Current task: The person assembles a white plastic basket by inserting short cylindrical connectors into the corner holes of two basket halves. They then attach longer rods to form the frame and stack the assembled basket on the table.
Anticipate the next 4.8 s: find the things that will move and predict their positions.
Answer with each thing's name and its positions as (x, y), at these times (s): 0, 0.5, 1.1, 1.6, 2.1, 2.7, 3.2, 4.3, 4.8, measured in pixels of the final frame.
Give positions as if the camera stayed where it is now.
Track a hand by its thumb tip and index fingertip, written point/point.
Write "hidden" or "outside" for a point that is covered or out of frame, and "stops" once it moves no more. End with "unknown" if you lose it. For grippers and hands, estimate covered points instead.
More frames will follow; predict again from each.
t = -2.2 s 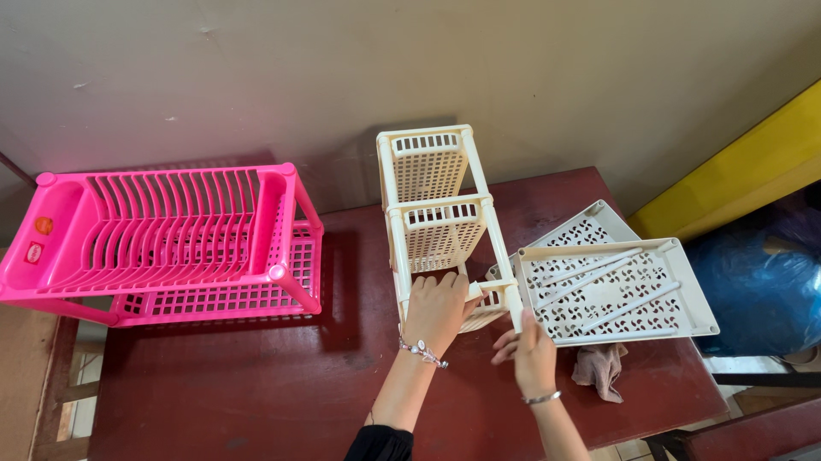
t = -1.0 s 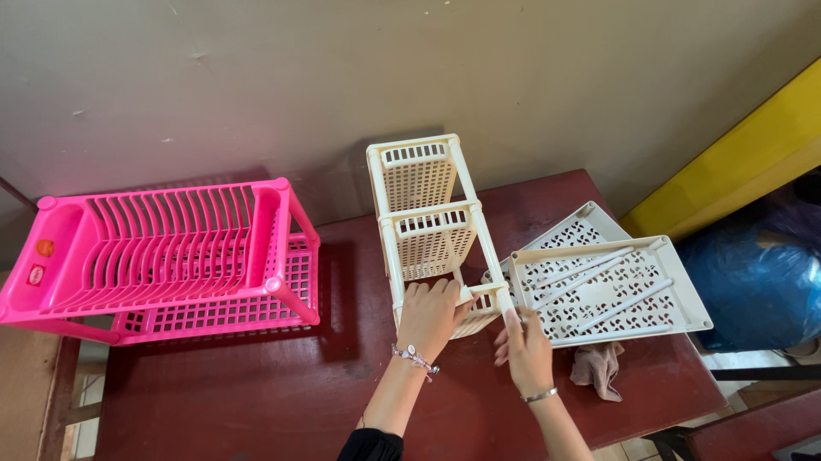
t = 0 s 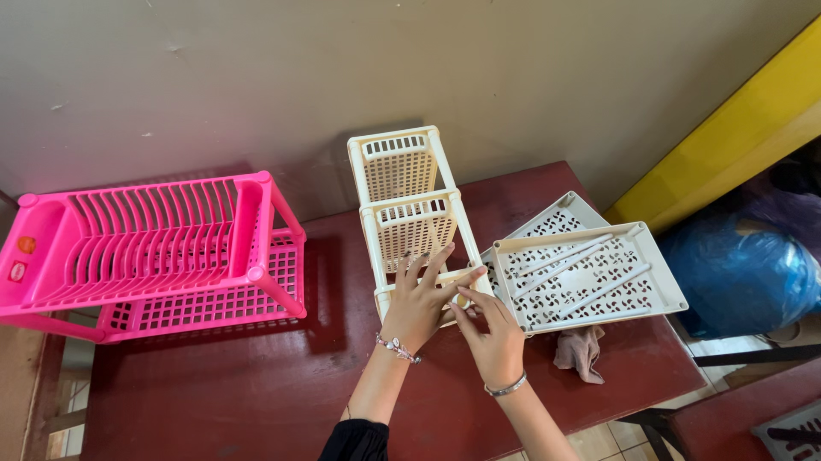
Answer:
cream three-tier basket rack: (413, 228) (400, 235) (422, 258) (404, 275) (413, 267) (409, 262) (406, 261) (399, 269) (395, 271)
short cream connector: (467, 302) (545, 291) (537, 279) (497, 295) (505, 308) (506, 322) (495, 314) (489, 317) (491, 321)
left hand: (468, 308)/(479, 266) (433, 315)/(409, 285) (406, 338)/(379, 316) (381, 365)/(356, 346) (422, 365)/(388, 363) (472, 322)/(447, 323) (472, 322)/(448, 325) (465, 324)/(442, 327) (465, 328)/(444, 327)
right hand: (457, 309)/(464, 287) (545, 304)/(557, 293) (542, 289)/(537, 278) (506, 303)/(504, 290) (506, 320)/(513, 307) (506, 333)/(515, 318) (503, 324)/(500, 321) (495, 307)/(487, 325) (497, 309)/(485, 323)

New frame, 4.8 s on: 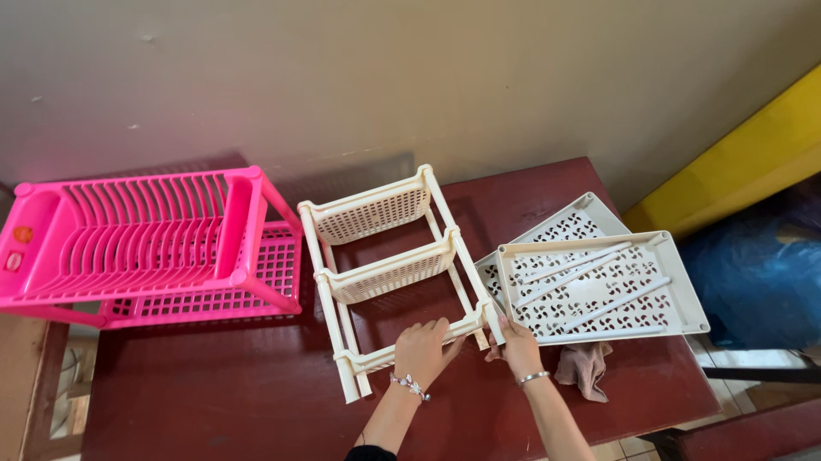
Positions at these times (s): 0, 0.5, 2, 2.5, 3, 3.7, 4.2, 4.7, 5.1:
cream three-tier basket rack: (391, 275) (390, 279) (379, 191) (362, 185) stops
white pinwheel-pattern tray: (599, 288) (599, 288) (599, 288) (599, 288) (599, 288) (613, 279) (549, 284) (549, 261) (568, 240)
bunch of long white rods: (588, 284) (588, 284) (588, 284) (588, 284) (588, 284) (588, 284) (588, 284) (522, 310) (531, 293)
left hand: (464, 337)/(442, 334) (358, 345)/(323, 326) (346, 277)/(325, 266) (405, 291)/(394, 283) (508, 322)/(503, 300) (510, 304)/(504, 295) (476, 333)/(453, 302) (477, 334)/(451, 293) (493, 318)/(473, 277)
right hand: (502, 315)/(489, 328) (470, 294)/(488, 287) (444, 264)/(457, 240) (555, 292)/(556, 272) (670, 327)/(714, 314) (668, 325)/(665, 317) (613, 311)/(657, 270) (557, 316)/(540, 287) (559, 287)/(542, 268)

